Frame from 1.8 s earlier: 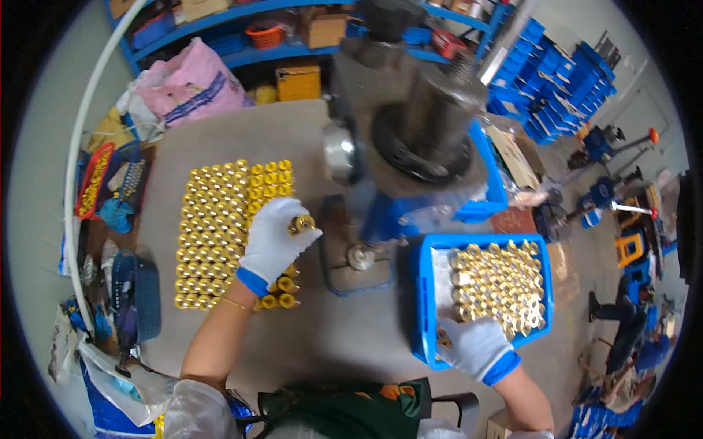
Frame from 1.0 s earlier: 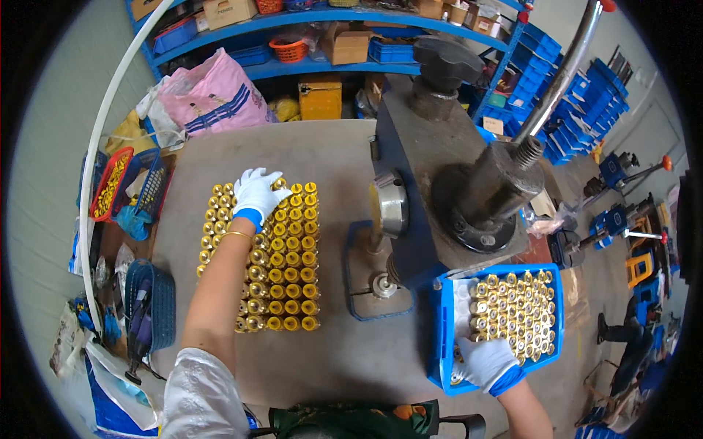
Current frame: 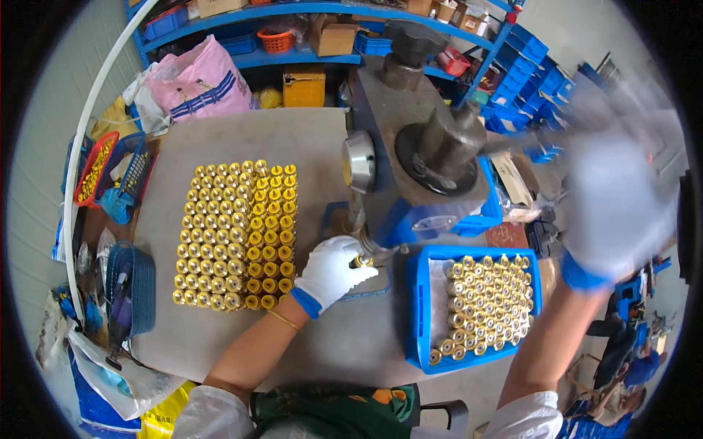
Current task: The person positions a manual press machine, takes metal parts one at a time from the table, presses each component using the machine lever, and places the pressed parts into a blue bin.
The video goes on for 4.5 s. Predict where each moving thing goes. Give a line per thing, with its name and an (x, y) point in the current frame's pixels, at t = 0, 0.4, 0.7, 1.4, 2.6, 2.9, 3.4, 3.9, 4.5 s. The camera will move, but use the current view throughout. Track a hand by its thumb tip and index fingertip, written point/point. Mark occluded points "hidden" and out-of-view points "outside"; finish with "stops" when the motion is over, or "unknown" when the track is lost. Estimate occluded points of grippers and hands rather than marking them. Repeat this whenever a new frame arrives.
steel press lever with red knob: (544, 134) (478, 281) (563, 155) (527, 56) (524, 53) (524, 299) (574, 234) (540, 53) (540, 53)
brass cylindrical part: (361, 261) (359, 261) (369, 262) (232, 171) (260, 177) stops
brass cylindrical part: hidden hidden hidden (441, 347) (360, 260) (356, 264) (365, 260) (273, 194) (257, 190)
left hand: (372, 274)/(358, 262) (374, 275)/(367, 257) (376, 274)/(373, 255) (247, 178)/(236, 162) (368, 278)/(362, 248) (372, 277)/(364, 258) (376, 272)/(371, 253) (285, 202)/(273, 191) (260, 200)/(256, 180)
right hand: (649, 181)/(630, 134) (464, 323)/(480, 266) (680, 226)/(672, 180) (445, 351)/(457, 346) (581, 68)/(495, 33) (573, 309)/(562, 264) (555, 297)/(539, 264) (444, 357)/(437, 347) (427, 359)/(441, 347)

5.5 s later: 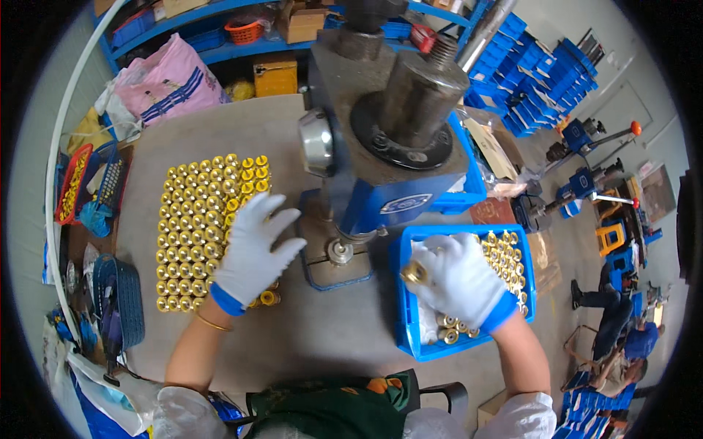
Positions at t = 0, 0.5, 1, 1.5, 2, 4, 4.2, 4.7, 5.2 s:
steel press lever with red knob: (489, 27) (489, 27) (492, 273) (547, 134) (514, 24) (567, 176) (512, 26) stops
brass cylindrical part: (413, 273) (339, 250) (344, 249) (340, 249) (268, 210) (222, 201) stops
brass cylindrical part: hidden hidden hidden hidden (442, 256) (355, 249) (330, 245) (221, 205) hidden
brass cylindrical part: hidden hidden hidden hidden hidden hidden hidden (442, 270) (345, 251)
left hand: (303, 245)/(296, 213) (350, 264)/(345, 231) (363, 264)/(352, 242) (352, 259)/(344, 238) (286, 218)/(275, 206) (365, 262)/(357, 240) (345, 254)/(338, 238) (234, 212)/(223, 196) (238, 226)/(224, 198)
right hand: (414, 284)/(418, 264) (404, 144)/(399, 128) (475, 320)/(500, 256) (625, 163)/(565, 97) (438, 257)/(449, 250) (665, 226)/(665, 197) (491, 134)/(457, 115) (436, 273)/(451, 266) (347, 261)/(354, 241)

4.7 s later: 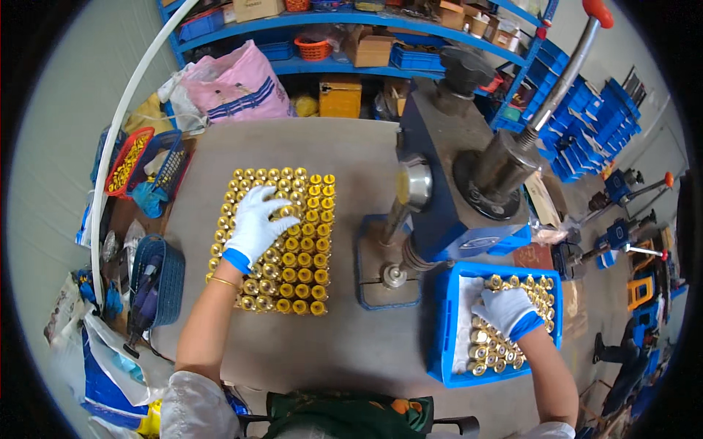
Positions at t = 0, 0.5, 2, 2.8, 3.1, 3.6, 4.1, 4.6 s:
steel press lever with red knob: (566, 77) (566, 77) (566, 77) (566, 77) (566, 77) (548, 311) (610, 225) (561, 82)
brass cylindrical part: (480, 305) (399, 275) (390, 267) (287, 237) (291, 238) stops
brass cylindrical part: hidden hidden hidden (420, 282) (399, 273) (399, 276) (405, 272) (349, 237)
left hand: (295, 222)/(287, 205) (298, 235)/(288, 207) (399, 277)/(391, 263) (291, 248)/(288, 228) (328, 256)/(317, 221) (412, 286)/(403, 267) (415, 284)/(409, 265) (361, 248)/(352, 235)
right hand: (474, 307)/(488, 303) (397, 284)/(406, 267) (499, 245)/(495, 221) (424, 294)/(429, 278) (421, 265)/(412, 245) (542, 348)/(565, 288) unknown

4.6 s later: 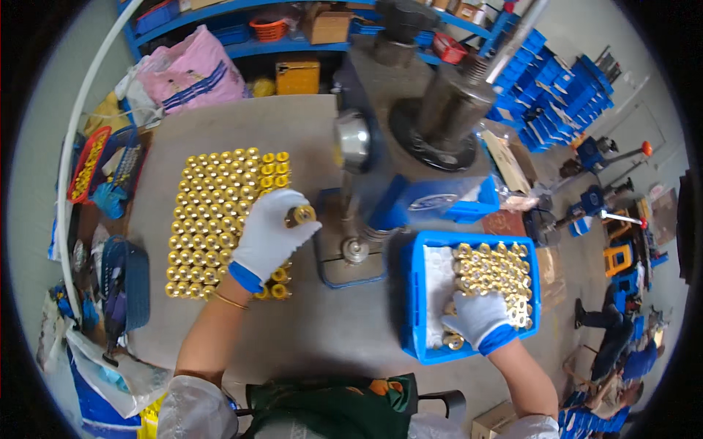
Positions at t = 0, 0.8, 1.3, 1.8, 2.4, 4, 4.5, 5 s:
steel press lever with red knob: (516, 40) (516, 40) (529, 270) (590, 204) (498, 40) (469, 253) (495, 35) (495, 35)
brass cylindrical part: (302, 215) (241, 227) (241, 240) stops
brass cylindrical part: (451, 309) (360, 250) (360, 250) (363, 248) (265, 225) (239, 258) stops
brass cylindrical part: hidden hidden hidden hidden (452, 325) (352, 249) (351, 242) (236, 262)
left hand: (317, 226)/(307, 213) (263, 247)/(252, 214) (370, 264)/(361, 243) (372, 260)/(363, 242) (278, 232)/(264, 217) (366, 258)/(358, 241) (360, 252)/(353, 233) (248, 269)/(242, 251)
right hand: (451, 313)/(460, 310) (378, 240)/(377, 219) (569, 264)/(557, 194) (676, 256)/(667, 193) (447, 333)/(461, 329) (458, 307)/(470, 265) (489, 167)/(474, 173) (451, 249)/(459, 240)

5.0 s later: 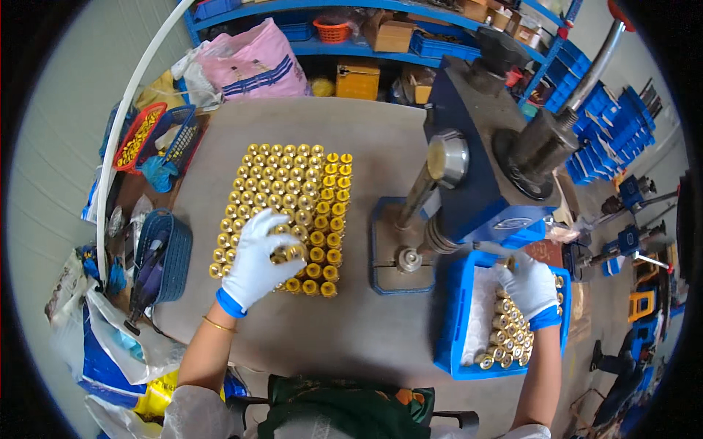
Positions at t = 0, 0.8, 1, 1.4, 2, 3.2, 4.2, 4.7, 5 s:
steel press lever with red knob: (593, 68) (606, 98) (581, 277) (513, 272) (567, 70) (583, 68) (615, 178) (586, 78) (586, 78)
brass cylindrical part: (289, 254) (296, 264) stops
brass cylindrical part: (506, 264) (413, 260) (406, 253) (410, 256) (393, 246) hidden (293, 284) stops
brass cylindrical part: hidden hidden hidden hidden hidden (413, 259) (414, 256) (337, 166) (329, 149)
brass cylindrical part: hidden hidden hidden hidden hidden hidden hidden (503, 303) (499, 287)
left hand: (299, 262)/(296, 244) (348, 279)/(344, 239) (414, 271)/(413, 239) (417, 272)/(412, 248) (397, 259)/(396, 236) (346, 288)/(340, 247) (418, 267)/(410, 252) (348, 178)/(338, 163) (335, 159)/(328, 145)

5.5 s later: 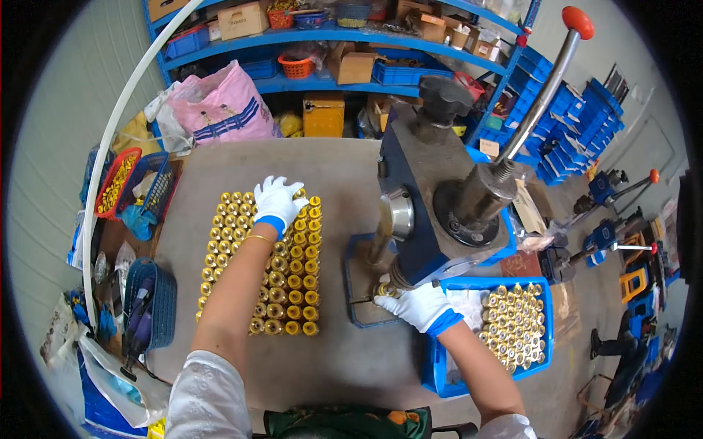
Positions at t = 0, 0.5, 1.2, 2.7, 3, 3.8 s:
steel press lever with red knob: (543, 97) (572, 244) (580, 199) (546, 90) (580, 282) (541, 89)
brass cylindrical part: (386, 290) (396, 296) (400, 292) (304, 211) stops
left hand: (305, 204)/(299, 188) (399, 309)/(391, 284) (399, 299)/(394, 282) (387, 303)/(384, 273) (397, 302)/(390, 284) (394, 301)/(384, 280)
right hand: (380, 301)/(387, 286) (673, 280)/(656, 237) (681, 234)/(667, 196) (411, 269)/(406, 246) (611, 295)/(636, 280) (534, 244)/(523, 205)

